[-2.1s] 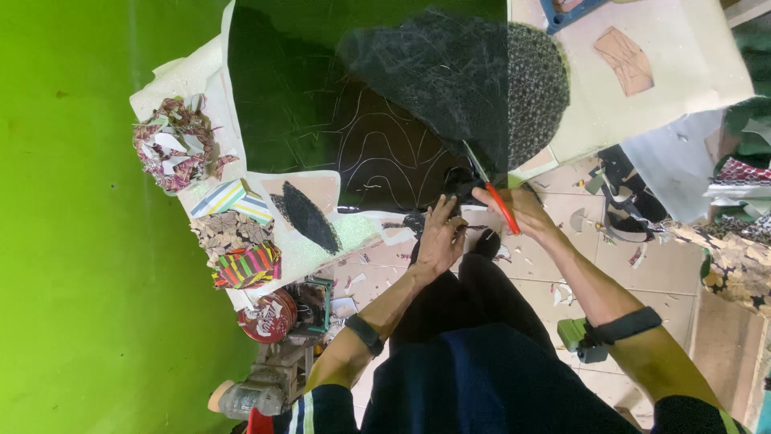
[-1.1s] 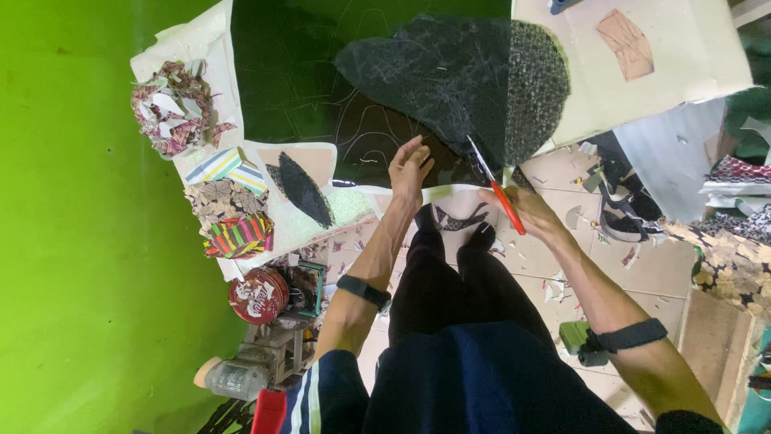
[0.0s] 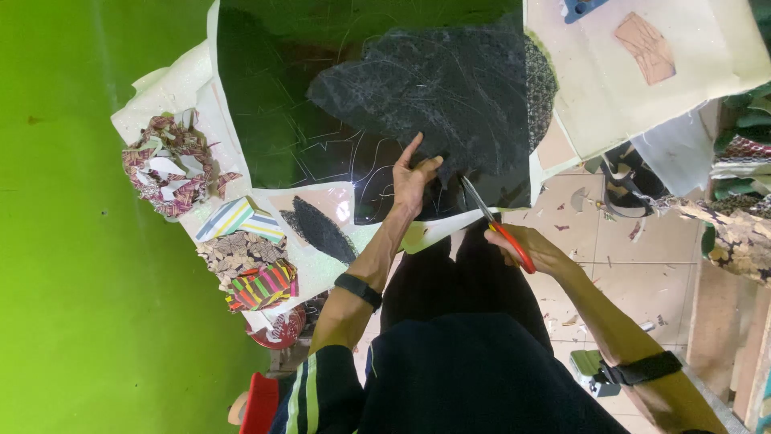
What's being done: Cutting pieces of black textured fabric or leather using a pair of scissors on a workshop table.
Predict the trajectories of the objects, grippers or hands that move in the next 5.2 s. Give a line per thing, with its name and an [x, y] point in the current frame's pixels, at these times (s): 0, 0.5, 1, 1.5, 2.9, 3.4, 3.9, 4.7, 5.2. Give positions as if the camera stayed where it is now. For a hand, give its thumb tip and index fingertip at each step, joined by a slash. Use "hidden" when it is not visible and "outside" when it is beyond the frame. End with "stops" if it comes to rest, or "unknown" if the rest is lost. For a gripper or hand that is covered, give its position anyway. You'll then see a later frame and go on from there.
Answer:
orange-handled scissors: [496, 225] [496, 212] [485, 200] [475, 192] [475, 186] [473, 188] [469, 180] [472, 176] [470, 172]
large black textured fabric piece: [434, 99] [436, 90] [435, 83] [434, 79] [433, 80] [427, 79] [429, 82] [432, 88] [434, 94]
left hand: [439, 159]/[423, 132] [451, 159]/[445, 139] [446, 166]/[443, 138] [452, 164]/[440, 131] [453, 153]/[443, 127] [450, 154]/[439, 127] [453, 152]/[441, 126] [453, 146]/[439, 120] [453, 146]/[437, 119]
right hand: [487, 234]/[500, 251] [485, 213]/[498, 238] [476, 200]/[482, 228] [465, 187]/[469, 217] [464, 184]/[470, 212] [461, 188]/[478, 218] [456, 179]/[475, 215] [459, 175]/[478, 207] [460, 170]/[472, 201]

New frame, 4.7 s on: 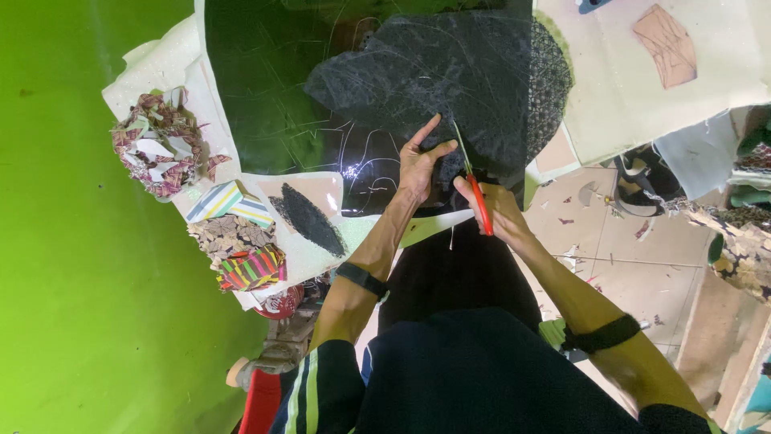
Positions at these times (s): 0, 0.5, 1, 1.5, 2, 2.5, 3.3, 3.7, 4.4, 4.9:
orange-handled scissors: [472, 180] [471, 176] [470, 170] [468, 159] [468, 156] [468, 158] [463, 152] [463, 147] [453, 135] [447, 131]
large black textured fabric piece: [434, 89] [436, 97] [442, 98] [442, 97] [445, 100] [444, 102] [442, 109] [449, 110] [440, 103] [438, 103]
left hand: [455, 146]/[442, 116] [455, 147]/[440, 115] [452, 140]/[435, 112] [448, 142]/[431, 108] [445, 148]/[430, 110] [434, 144]/[419, 109] [424, 132]/[406, 103] [429, 134]/[409, 101] [419, 125]/[399, 91] [417, 124]/[397, 89]
right hand: [459, 179]/[476, 212] [460, 174]/[471, 205] [458, 170]/[470, 201] [455, 159]/[469, 191] [454, 156]/[474, 187] [454, 161]/[484, 188] [451, 159]/[479, 184] [450, 152]/[473, 177] [442, 142]/[473, 166] [437, 142]/[466, 163]

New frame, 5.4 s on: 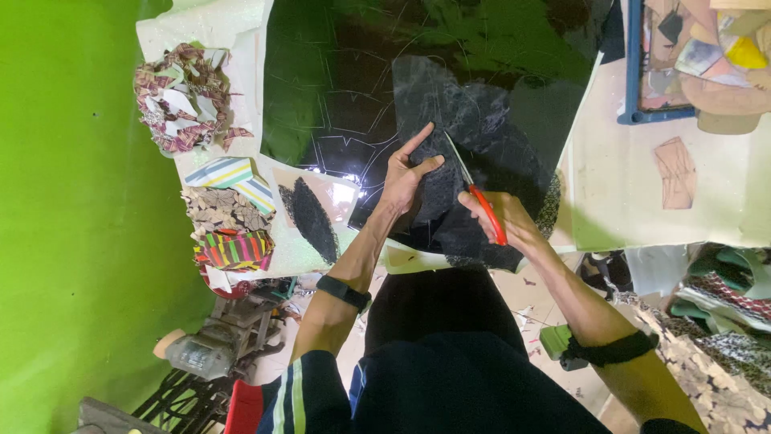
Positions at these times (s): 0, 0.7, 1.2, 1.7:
orange-handled scissors: [475, 190] [475, 175] [473, 170] [471, 163]
left hand: [440, 162]/[433, 126] [446, 152]/[439, 117] [438, 140]/[430, 108] [442, 148]/[429, 101]
right hand: [461, 195]/[475, 220] [464, 177]/[475, 205] [462, 174]/[476, 200] [458, 164]/[473, 192]

